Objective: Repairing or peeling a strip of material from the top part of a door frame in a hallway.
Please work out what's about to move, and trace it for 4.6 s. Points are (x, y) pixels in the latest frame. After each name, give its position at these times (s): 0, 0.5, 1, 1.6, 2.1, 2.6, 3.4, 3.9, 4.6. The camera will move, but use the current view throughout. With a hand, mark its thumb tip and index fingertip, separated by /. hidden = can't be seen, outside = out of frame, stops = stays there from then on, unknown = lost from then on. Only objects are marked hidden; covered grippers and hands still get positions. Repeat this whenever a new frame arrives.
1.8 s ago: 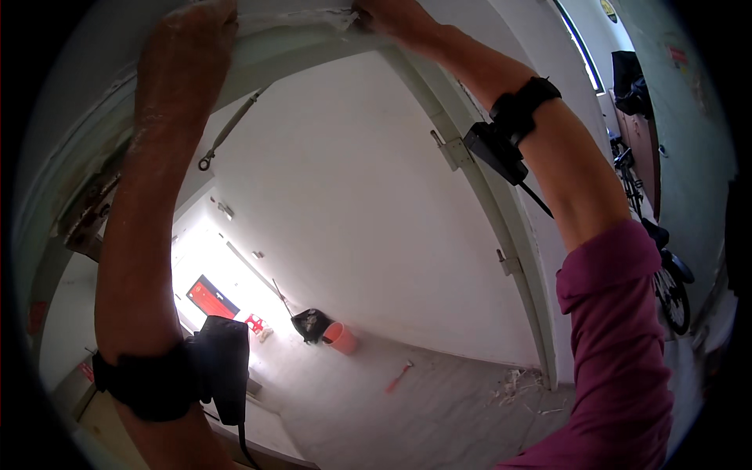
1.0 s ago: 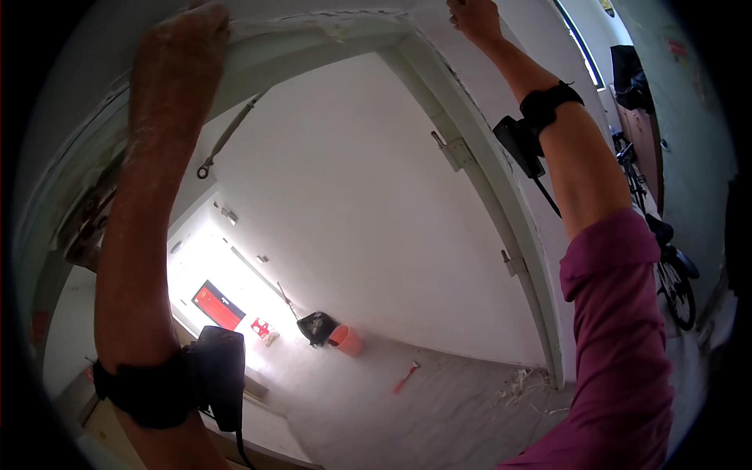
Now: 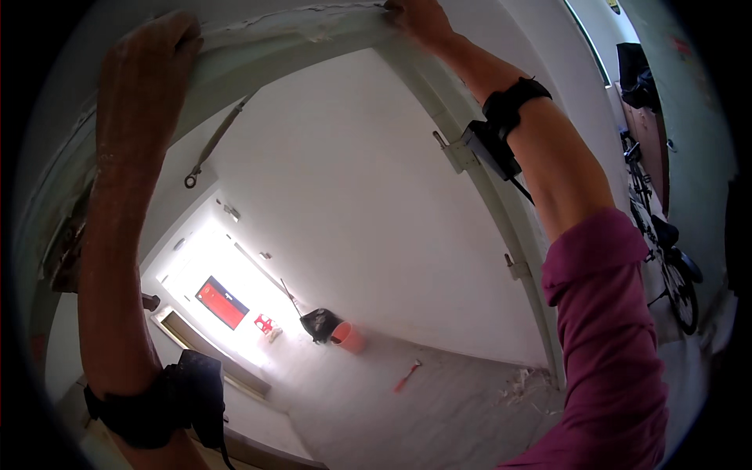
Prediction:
left hand: (193, 34)/(182, 39) (196, 35)/(184, 42) (184, 39)/(175, 41) (179, 45)/(170, 47) (201, 79)/(199, 54) (153, 107)/(189, 50) (143, 108)/(192, 38) (137, 111)/(178, 48) (147, 107)/(186, 49)
right hand: (380, 13)/(384, 12) (427, 8)/(432, 10) (384, 12)/(387, 13) (409, 9)/(410, 14) (425, 63)/(421, 38) (414, 47)/(413, 38) (386, 6)/(388, 8) (383, 10)/(387, 11) (395, 11)/(396, 9)

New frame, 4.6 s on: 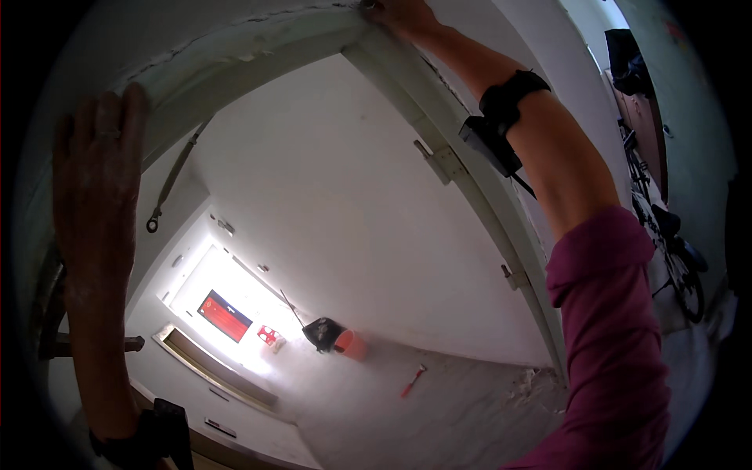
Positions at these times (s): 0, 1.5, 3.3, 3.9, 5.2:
left hand: (93, 158)/(117, 92) (82, 167)/(111, 93) (86, 158)/(114, 88) (84, 161)/(112, 93) (76, 167)/(112, 105)
right hand: (355, 11)/(356, 9) outside/(361, 4) (372, 12)/(375, 8) (411, 70)/(415, 71) (417, 55)/(411, 53)

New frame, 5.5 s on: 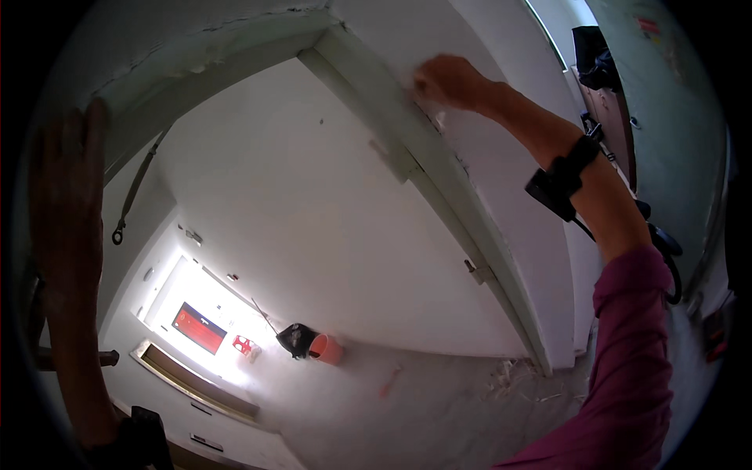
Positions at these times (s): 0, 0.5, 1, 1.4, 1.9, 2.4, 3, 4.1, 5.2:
left hand: (64, 176)/(92, 104) (74, 165)/(93, 101) (70, 169)/(94, 103) (67, 173)/(92, 107) (72, 169)/(93, 106) (78, 159)/(100, 93) (79, 157)/(101, 88) (86, 148)/(113, 81) (73, 172)/(95, 102)
right hand: (419, 93)/(426, 90) (333, 19)/(337, 21) (342, 17)/(337, 22) (318, 18)/(327, 23) (316, 13)/(320, 17) (320, 10)/(322, 12) (315, 13)/(321, 12) (378, 32)/(389, 30) (352, 17)/(359, 22)

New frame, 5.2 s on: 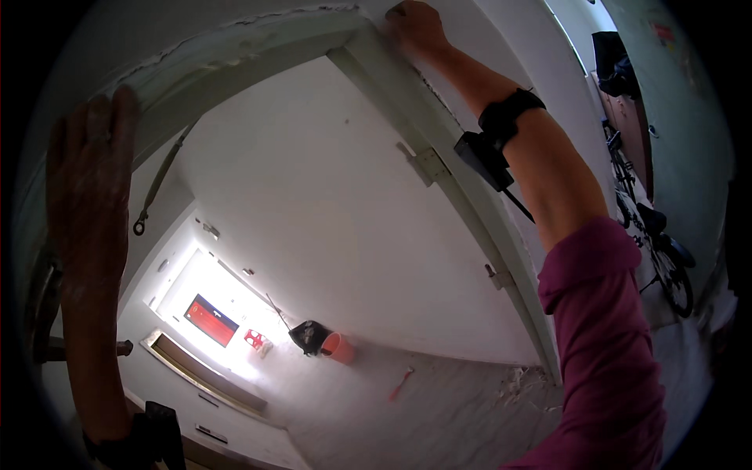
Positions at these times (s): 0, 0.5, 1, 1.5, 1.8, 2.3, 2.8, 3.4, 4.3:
left hand: (91, 159)/(116, 89) (95, 146)/(120, 81) (91, 149)/(120, 85) (87, 160)/(111, 95) (89, 157)/(115, 86) (92, 155)/(119, 87) (88, 142)/(128, 64) (82, 152)/(127, 77) (90, 141)/(123, 82)
right hand: (380, 16)/(386, 22) (364, 16)/(373, 18) (375, 10)/(382, 13) (363, 15)/(372, 22) (369, 11)/(379, 17) (376, 12)/(379, 16) (376, 3)/(381, 7) (383, 1)/(386, 9) (384, 12)/(386, 16)

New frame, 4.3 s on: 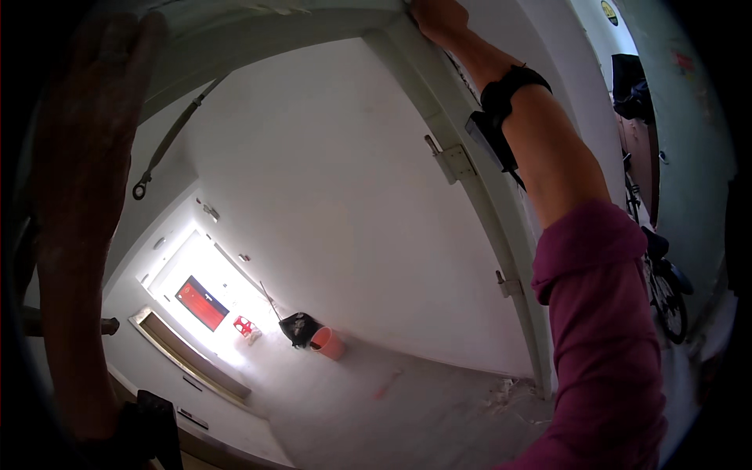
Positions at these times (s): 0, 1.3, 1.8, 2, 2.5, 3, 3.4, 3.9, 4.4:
right hand: (415, 6)/(416, 11) (464, 76)/(459, 63) (417, 54)/(430, 59) (396, 30)/(415, 48) (295, 23)/(315, 36) (321, 8)/(333, 2) (461, 87)/(463, 55) (510, 94)/(501, 56) (513, 107)/(505, 63)

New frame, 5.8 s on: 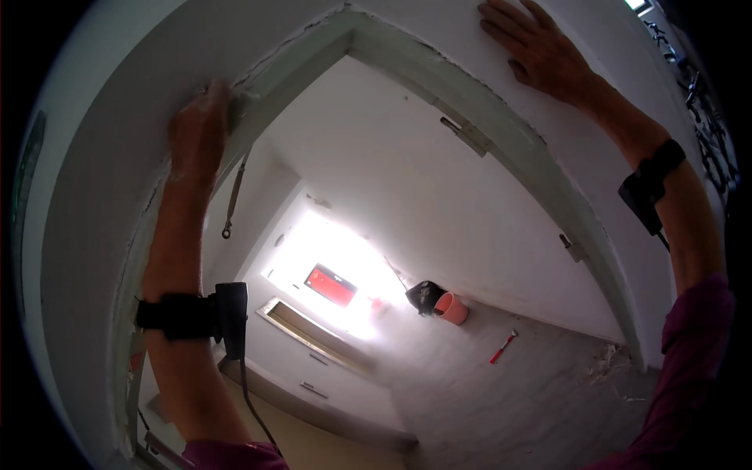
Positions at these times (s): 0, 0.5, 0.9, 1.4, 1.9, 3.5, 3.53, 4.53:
left hand: (216, 100)/(219, 96) (230, 89)/(229, 94) (227, 83)/(229, 80) (232, 80)/(228, 81) (236, 73)/(236, 73) (246, 57)/(245, 63) (246, 56)/(245, 62) (260, 49)/(259, 51)

